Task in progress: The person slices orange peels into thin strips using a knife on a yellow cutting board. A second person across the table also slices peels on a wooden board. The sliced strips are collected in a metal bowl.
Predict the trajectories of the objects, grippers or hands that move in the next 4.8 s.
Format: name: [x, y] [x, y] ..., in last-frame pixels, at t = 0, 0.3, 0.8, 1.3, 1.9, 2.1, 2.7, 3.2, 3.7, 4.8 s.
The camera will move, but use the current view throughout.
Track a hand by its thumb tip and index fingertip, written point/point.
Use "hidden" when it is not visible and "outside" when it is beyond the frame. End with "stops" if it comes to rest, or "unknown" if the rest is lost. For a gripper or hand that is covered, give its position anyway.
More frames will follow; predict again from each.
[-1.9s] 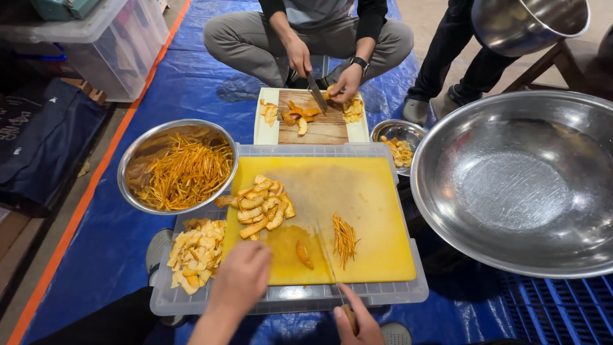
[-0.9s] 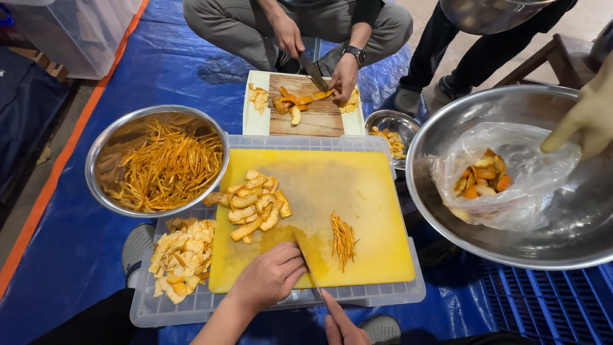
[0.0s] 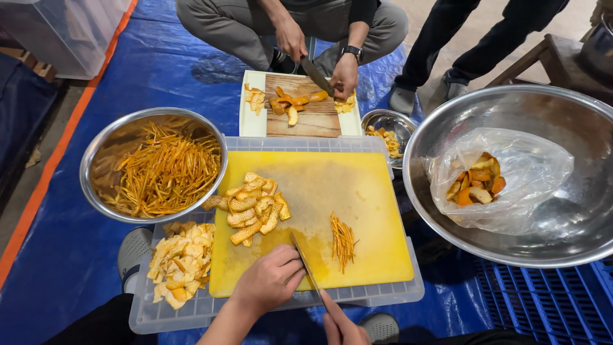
kitchen knife: [312, 281] [318, 280] [316, 277] [321, 280] [329, 284] [322, 280] [317, 285] stops
right hand: [327, 317]/[324, 292] [330, 304]/[321, 286] [327, 308]/[322, 290] unknown

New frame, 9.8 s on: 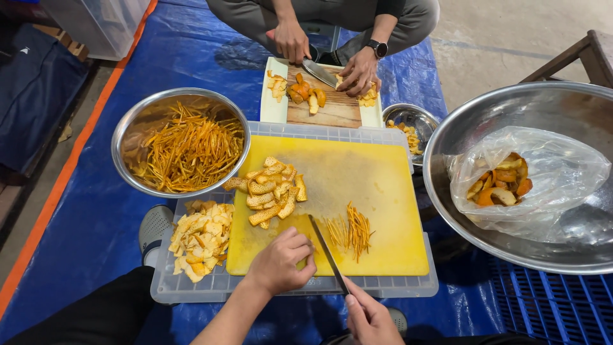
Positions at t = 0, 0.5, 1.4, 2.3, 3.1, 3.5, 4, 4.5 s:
kitchen knife: [333, 265] [332, 272] [334, 269] [324, 261] [353, 258] [348, 263] [351, 258] [351, 257]
curved piece of orange peel: hidden hidden hidden hidden hidden hidden [258, 207] [288, 208]
left hand: [312, 254]/[311, 257] [309, 255]/[308, 258] [308, 258]/[311, 254] [309, 260]/[305, 260] [334, 252]/[334, 242] [358, 244]/[344, 239] [277, 219]/[274, 206] [294, 219]/[293, 210]
right hand: [348, 298]/[340, 276] [347, 304]/[340, 281] [350, 298]/[343, 276] [337, 289]/[331, 269] [359, 292]/[360, 269] [347, 297]/[355, 271] [349, 296]/[356, 272] [352, 295]/[357, 274]

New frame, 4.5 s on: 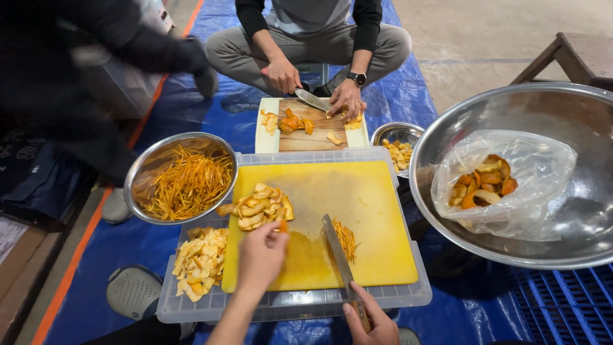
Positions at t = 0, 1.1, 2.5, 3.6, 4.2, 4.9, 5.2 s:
kitchen knife: [345, 270] [330, 283] [330, 294] [332, 287] [330, 294] [344, 285] [326, 285]
curved piece of orange peel: [282, 228] [309, 258] stops
left hand: [285, 237]/[286, 230] [314, 268]/[311, 268] stops
right hand: [347, 307]/[352, 287] [345, 316]/[339, 296] [341, 330]/[340, 301] [344, 319]/[339, 296] [344, 326]/[341, 301] [355, 309]/[347, 292] [342, 317]/[336, 296]

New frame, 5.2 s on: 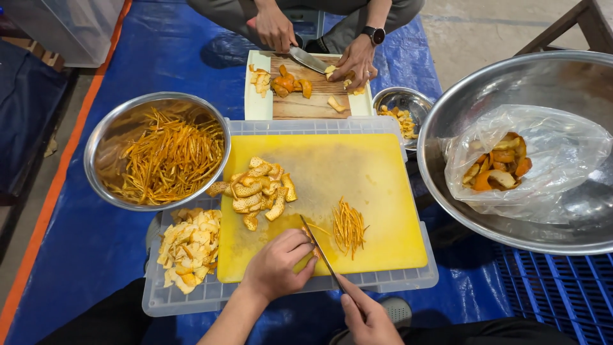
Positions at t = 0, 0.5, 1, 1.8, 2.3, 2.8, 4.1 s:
kitchen knife: [327, 264] [330, 271] [332, 269] [327, 267] [326, 267] [338, 258] [328, 268]
right hand: [345, 297]/[337, 274] [345, 303]/[340, 280] [350, 299]/[339, 279] [342, 299]/[335, 277] [342, 297]/[333, 276] [351, 286]/[344, 264] [342, 296]/[336, 277]

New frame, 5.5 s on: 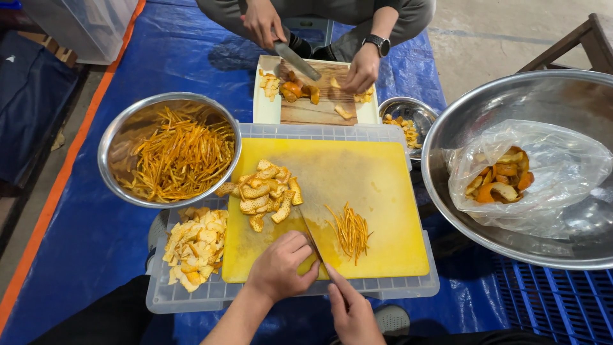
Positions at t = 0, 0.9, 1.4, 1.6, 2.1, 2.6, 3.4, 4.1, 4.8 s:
kitchen knife: [321, 258] [330, 270] [321, 257] [337, 256] [328, 268] [327, 266] [328, 267] [324, 257] [328, 268]
right hand: [332, 288]/[328, 268] [342, 297]/[335, 280] [331, 287]/[328, 268] [347, 281]/[341, 261] [340, 297]/[332, 278] [337, 295]/[332, 276] [340, 297]/[334, 278] [334, 289]/[330, 270] [339, 297]/[335, 279]

